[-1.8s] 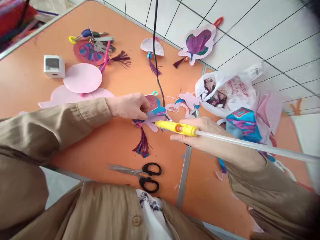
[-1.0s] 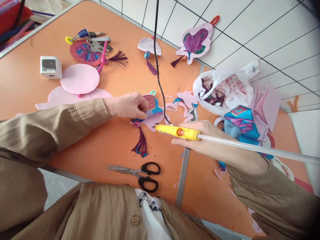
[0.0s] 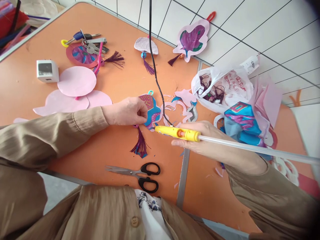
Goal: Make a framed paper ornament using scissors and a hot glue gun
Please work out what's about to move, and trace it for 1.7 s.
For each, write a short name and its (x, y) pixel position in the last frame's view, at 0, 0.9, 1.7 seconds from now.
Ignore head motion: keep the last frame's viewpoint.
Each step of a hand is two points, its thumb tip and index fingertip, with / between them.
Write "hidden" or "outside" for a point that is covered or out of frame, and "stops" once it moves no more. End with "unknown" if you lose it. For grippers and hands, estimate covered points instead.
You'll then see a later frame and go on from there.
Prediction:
yellow hot glue gun: (179, 133) (180, 131) (201, 132)
left hand: (143, 120)/(142, 124) (149, 125)/(150, 130) (146, 123)/(147, 130)
right hand: (171, 141)/(185, 142) (171, 139)/(181, 140) (185, 139)/(198, 142)

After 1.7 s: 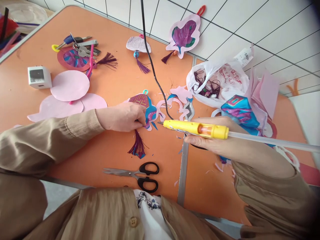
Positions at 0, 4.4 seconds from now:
yellow hot glue gun: (196, 129) (178, 105)
left hand: (142, 124)/(144, 130) (145, 109)/(144, 109)
right hand: (181, 137)/(194, 139) (168, 114)/(171, 116)

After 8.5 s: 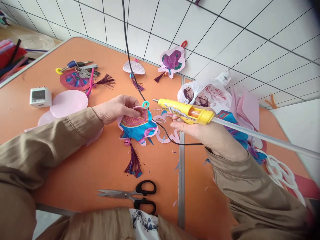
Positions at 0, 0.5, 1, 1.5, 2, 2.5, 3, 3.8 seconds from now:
yellow hot glue gun: (185, 111) (176, 106) (176, 103) (175, 104) (175, 103) (175, 104) (177, 103) hidden
blue and pink teapot-shaped ornament with tassel: (138, 125) (146, 125) (146, 127) (146, 130) (146, 129) (146, 129) (146, 128) (148, 121)
left hand: (143, 117)/(138, 113) (152, 117)/(148, 113) (152, 119)/(148, 117) (152, 122)/(147, 120) (155, 112)/(147, 119) (154, 115)/(146, 119) (154, 116)/(147, 119) (151, 118)/(145, 119)
right hand: (169, 121)/(169, 116) (162, 119)/(158, 124) (160, 115)/(156, 115) (163, 115)/(154, 118) (163, 116)/(155, 116) (161, 117)/(158, 116) (164, 117)/(156, 115) unknown

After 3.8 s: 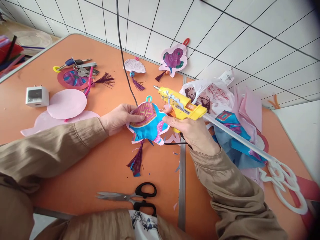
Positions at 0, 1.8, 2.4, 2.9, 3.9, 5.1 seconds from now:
blue and pink teapot-shaped ornament with tassel: (149, 122) (136, 141) (163, 158) (157, 122) (165, 148) (156, 155)
left hand: (151, 119)/(145, 120) (137, 139)/(139, 140) (147, 158)/(145, 155) (151, 134)/(142, 133) (169, 161)/(162, 148) (160, 160)/(148, 156)

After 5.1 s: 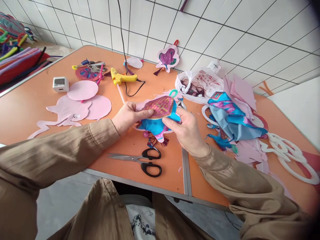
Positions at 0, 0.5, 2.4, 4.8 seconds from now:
blue and pink teapot-shaped ornament with tassel: (158, 115) (147, 101) (154, 125) (154, 135)
black-handled scissors: (140, 159) (140, 159) hidden (195, 126)
left hand: (161, 112)/(151, 117) (149, 93)/(142, 99) (155, 118)/(148, 122) (158, 129)/(150, 133)
right hand: (163, 115)/(163, 117) (154, 164)/(151, 162) unknown

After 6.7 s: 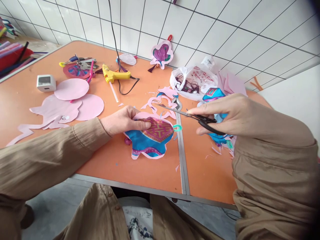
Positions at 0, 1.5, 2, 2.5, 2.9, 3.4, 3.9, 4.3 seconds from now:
blue and pink teapot-shaped ornament with tassel: (150, 136) (151, 136) (151, 136) (151, 128) (130, 89) (131, 97) (133, 95) (135, 97)
black-handled scissors: (193, 117) hidden (187, 122) (200, 109) (185, 129) (161, 135) (154, 139) (155, 141)
left hand: (154, 128)/(147, 134) (154, 126)/(148, 133) (154, 126)/(145, 133) (153, 115)/(147, 124) (125, 82)/(130, 84) (128, 93)/(127, 91) (132, 99)/(131, 95) (128, 93)/(128, 93)

